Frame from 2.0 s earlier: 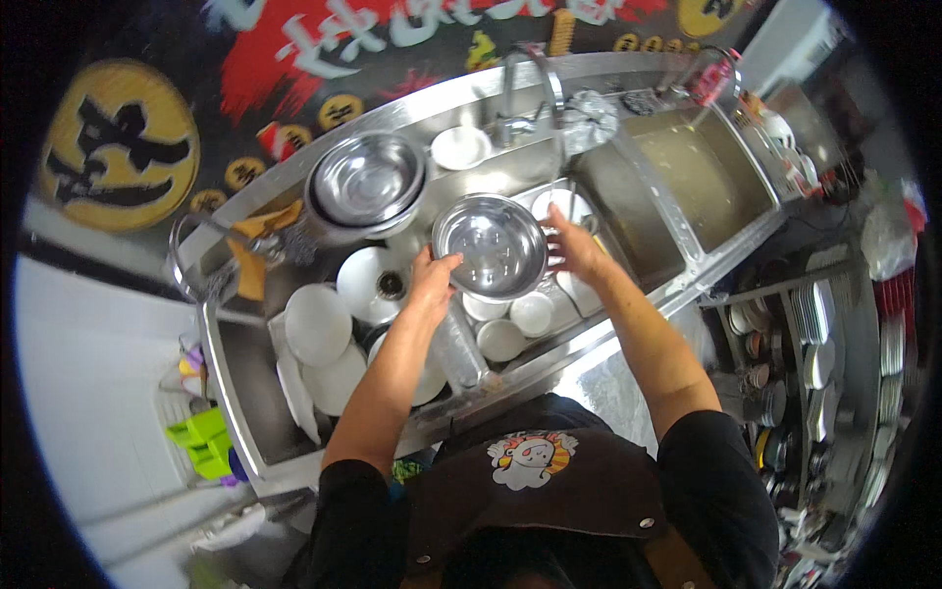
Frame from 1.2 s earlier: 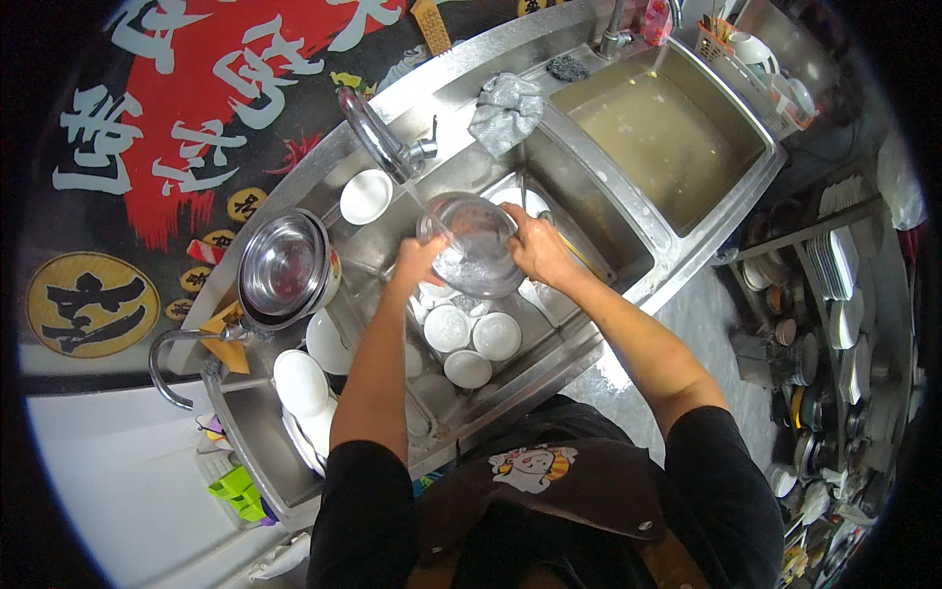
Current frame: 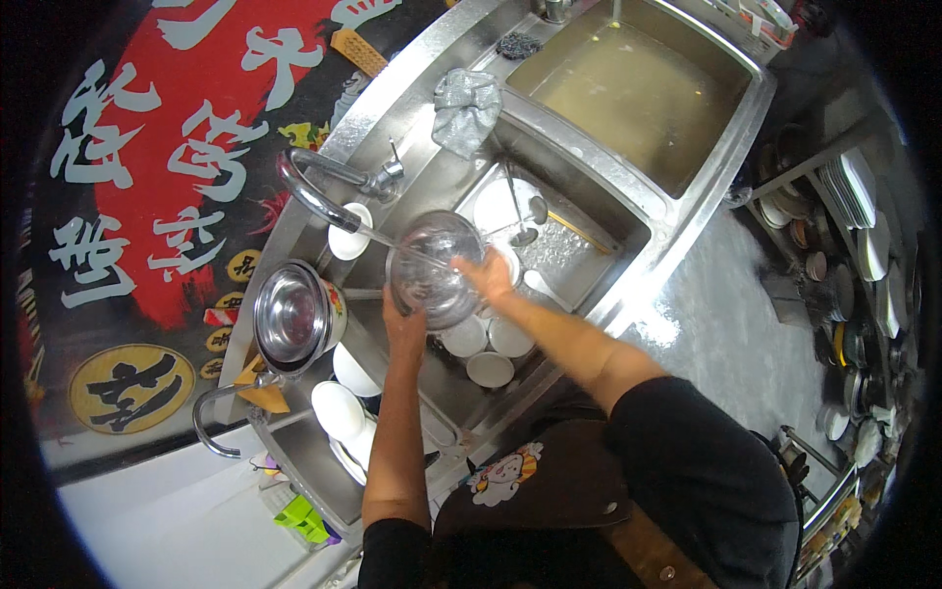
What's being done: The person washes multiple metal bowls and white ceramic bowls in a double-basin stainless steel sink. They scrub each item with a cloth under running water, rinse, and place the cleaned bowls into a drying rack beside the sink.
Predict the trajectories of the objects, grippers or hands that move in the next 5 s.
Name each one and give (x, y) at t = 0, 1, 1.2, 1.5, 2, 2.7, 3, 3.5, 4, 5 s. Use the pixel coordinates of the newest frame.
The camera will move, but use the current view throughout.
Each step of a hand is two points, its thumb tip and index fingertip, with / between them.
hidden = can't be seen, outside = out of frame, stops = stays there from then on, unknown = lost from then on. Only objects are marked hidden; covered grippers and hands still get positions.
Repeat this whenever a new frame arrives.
wide stainless steel bowl: (437, 269) (417, 274) (435, 268) (418, 276) (445, 271) (429, 269) (460, 305) (449, 272) (453, 258) (456, 271)
left hand: (426, 310)/(398, 274) (375, 290)/(394, 276) (401, 287)/(414, 276) (384, 290)/(395, 280) (409, 286)/(414, 278) (450, 285)/(454, 290) (450, 274)/(426, 260) (428, 257)/(417, 271) (440, 295)/(420, 269) (453, 306)/(447, 284)
right hand: (451, 264)/(482, 247) (442, 330)/(431, 326) (461, 286)/(452, 263) (471, 308)/(456, 294) (447, 283)/(439, 256) (470, 264)/(457, 220) (487, 283)/(469, 273) (491, 252)/(475, 222) (464, 254)/(477, 254) (476, 242)/(482, 240)

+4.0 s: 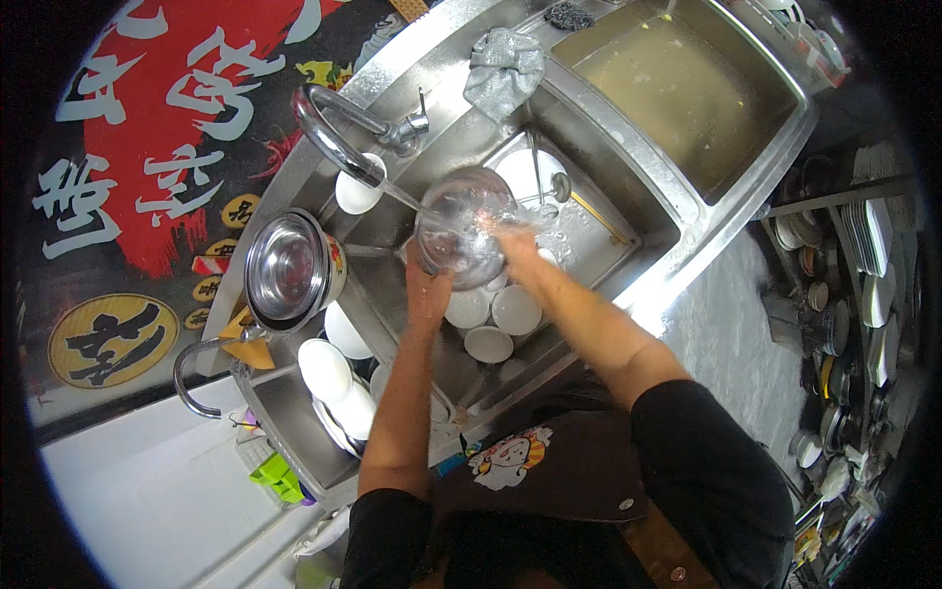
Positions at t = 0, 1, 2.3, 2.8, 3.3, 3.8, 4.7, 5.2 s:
wide stainless steel bowl: (468, 227) (471, 241) (463, 227) (474, 216) (474, 220) (460, 179) (438, 250) (269, 256)
round white plate: (381, 383) (381, 383) (381, 383) (381, 383) (381, 383) (381, 383) (413, 390) (339, 391)
left hand: (451, 265)/(432, 235) (463, 279)/(458, 254) (464, 278)/(456, 245) (479, 249)/(457, 208) (418, 181)/(446, 182) (435, 249)/(438, 230) (402, 380)/(399, 374) (333, 407)/(337, 402)
right hand: (480, 224)/(491, 225) (498, 215)/(502, 212) (487, 234)/(484, 233) (490, 170)/(473, 183) (469, 205)/(474, 235) (449, 205)/(450, 200) (414, 233)/(419, 227) (281, 303)/(281, 282)

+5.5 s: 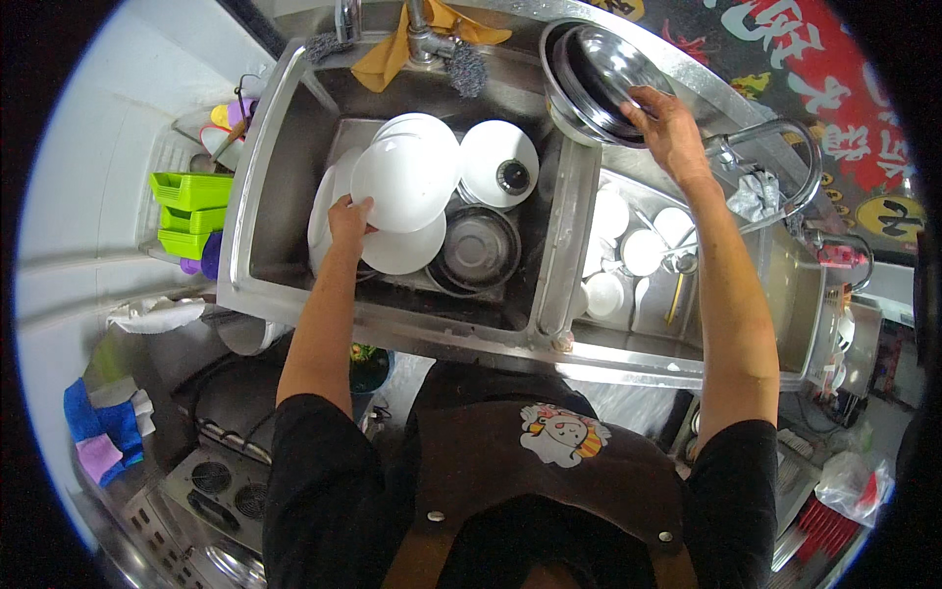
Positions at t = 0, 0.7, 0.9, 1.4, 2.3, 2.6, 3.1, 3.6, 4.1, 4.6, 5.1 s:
small stainless steel bowl: (478, 246) (473, 244) (483, 256) (698, 250) (705, 226) (724, 232) (710, 227) (722, 226) (718, 239) (698, 217) (692, 238)
left hand: (372, 201)/(361, 197) (503, 253)/(511, 243) (485, 278)/(479, 265) (680, 212)/(672, 209) (693, 195)/(685, 199) (692, 186)/(693, 203) (699, 212)/(681, 204) (694, 178)/(701, 194) (707, 227)/(692, 218) (650, 172)/(659, 190) (690, 170)/(682, 195)
right hand: (628, 105)/(637, 91) (723, 212)/(709, 206) (705, 229)/(689, 226) (679, 293)/(669, 292) (693, 303)/(685, 301) (687, 251)/(698, 236) (724, 179)/(705, 178) (672, 229)/(690, 205) (737, 202)/(709, 193) (724, 227)/(703, 219) (726, 233)/(698, 228)

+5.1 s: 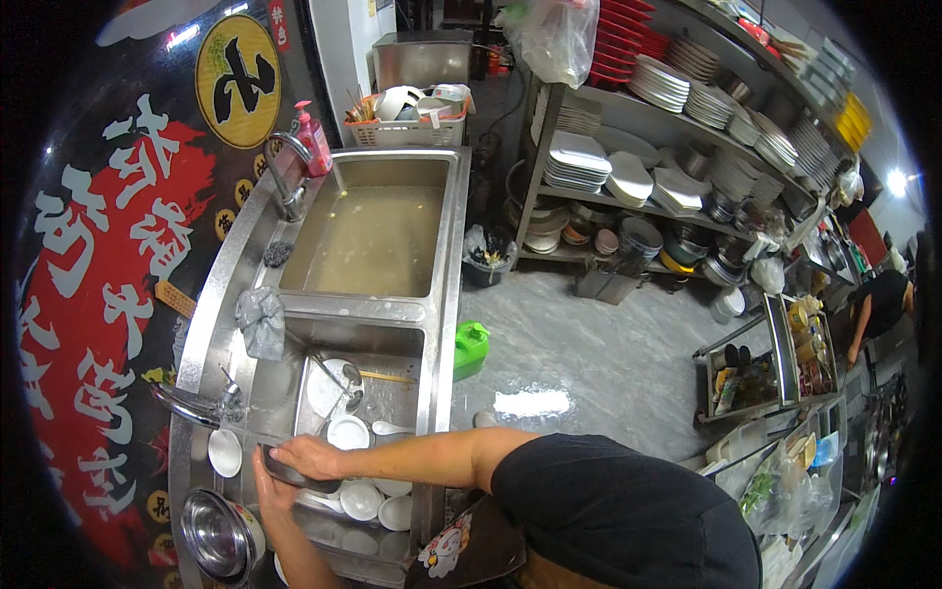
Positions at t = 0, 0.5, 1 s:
small stainless steel bowl: (294, 468) (280, 428) (273, 440)
left hand: (250, 449)/(276, 440) (300, 428)/(277, 413) (246, 441)/(259, 433)
right hand: (273, 451)/(286, 459) (273, 382)/(269, 421) (259, 444)/(279, 455)

